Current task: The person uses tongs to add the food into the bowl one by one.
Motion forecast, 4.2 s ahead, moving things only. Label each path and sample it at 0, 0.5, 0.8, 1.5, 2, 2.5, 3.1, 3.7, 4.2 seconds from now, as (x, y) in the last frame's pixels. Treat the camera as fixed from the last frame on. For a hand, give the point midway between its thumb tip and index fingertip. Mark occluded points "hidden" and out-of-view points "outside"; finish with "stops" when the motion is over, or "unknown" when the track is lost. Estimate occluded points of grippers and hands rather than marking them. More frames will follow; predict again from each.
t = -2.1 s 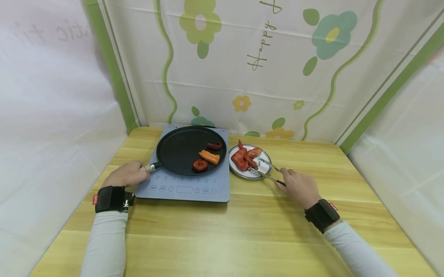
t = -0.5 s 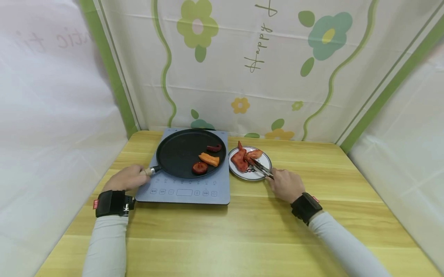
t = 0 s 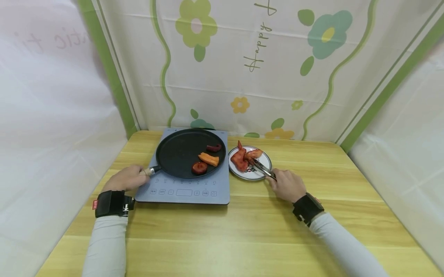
metal tongs with black grips: (265, 170) (267, 167) (267, 166) (265, 165) (264, 162) (261, 159) (256, 157) (251, 154) (246, 151)
small reddish chicken wingette: (250, 160) (251, 156) (251, 155) (248, 152) (246, 149) (243, 145) (238, 142) (232, 139) (227, 135)
right hand: (271, 180) (275, 178) (273, 174) (270, 174) (268, 172) (265, 167) (261, 168) (253, 161) (249, 160)

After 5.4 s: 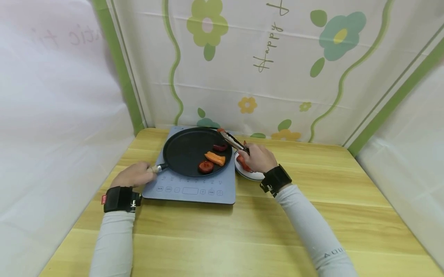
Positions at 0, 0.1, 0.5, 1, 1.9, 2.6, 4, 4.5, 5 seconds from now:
metal tongs with black grips: (239, 145) (238, 145) (235, 143) (232, 142) (228, 142) (228, 142) (245, 148) (252, 152) (259, 157)
small reddish chicken wingette: (221, 132) (221, 132) (218, 132) (216, 133) (214, 135) stops
right hand: (242, 155) (241, 154) (239, 152) (236, 151) (231, 149) (233, 149) (251, 157) (257, 159) (261, 161)

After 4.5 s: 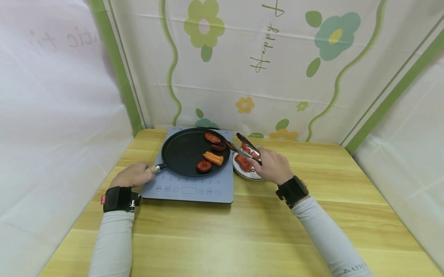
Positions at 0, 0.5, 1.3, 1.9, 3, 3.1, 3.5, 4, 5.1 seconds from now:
metal tongs with black grips: (250, 152) (256, 156) (265, 162) (270, 163) (275, 159) stops
right hand: (254, 159) (258, 160) (271, 168) (279, 169) (282, 164) (282, 163) (282, 161) (278, 166) (277, 164)

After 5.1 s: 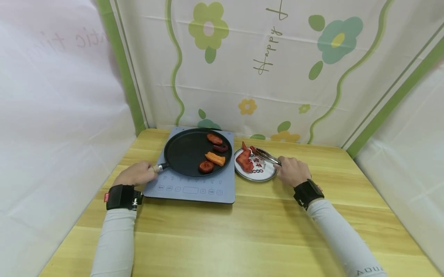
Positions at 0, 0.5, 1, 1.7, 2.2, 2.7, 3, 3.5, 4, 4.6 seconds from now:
metal tongs with black grips: (273, 159) (272, 157) (269, 155) (264, 153) (259, 151) (255, 147) (251, 147) (242, 147) (232, 152) (219, 156)
small orange-red chicken wingette: (256, 151) (255, 147) (251, 144) (247, 141) (242, 138) (237, 136) (233, 135) (224, 135) (213, 140) (200, 146)
right hand: (279, 166) (277, 163) (273, 161) (268, 158) (264, 157) (260, 154) (257, 155) (248, 156) (239, 160) (225, 162)

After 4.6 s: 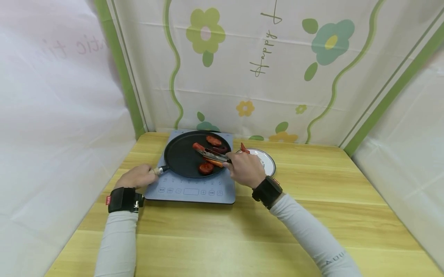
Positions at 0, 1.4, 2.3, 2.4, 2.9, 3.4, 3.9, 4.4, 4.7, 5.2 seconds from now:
metal tongs with black grips: (219, 157) (203, 163) (210, 163) (211, 163) (221, 166) (234, 165) (244, 167) (253, 170) (256, 171) (262, 176)
small orange-red chicken wingette: (199, 148) (187, 161) stops
right hand: (225, 163) (209, 165) (217, 167) (219, 167) (227, 170) (240, 171) (251, 171) (259, 174) (263, 178) (268, 183)

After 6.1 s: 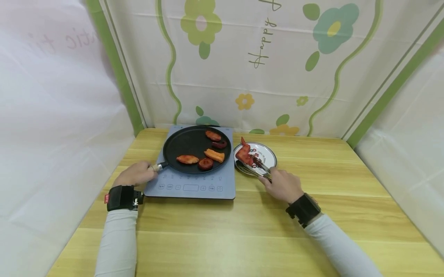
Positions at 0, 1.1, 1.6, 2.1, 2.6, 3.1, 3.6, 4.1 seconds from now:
metal tongs with black grips: (259, 170) (259, 165) (261, 165) (262, 163) (263, 163) (266, 162) (266, 160) (267, 157)
large bent chicken wing with tip: (243, 154) (246, 150) (249, 149) (249, 149) (247, 147) (249, 145) (250, 142) (251, 138)
right hand: (267, 180) (264, 172) (267, 173) (268, 173) (268, 173) (269, 172) (270, 166) (271, 164)

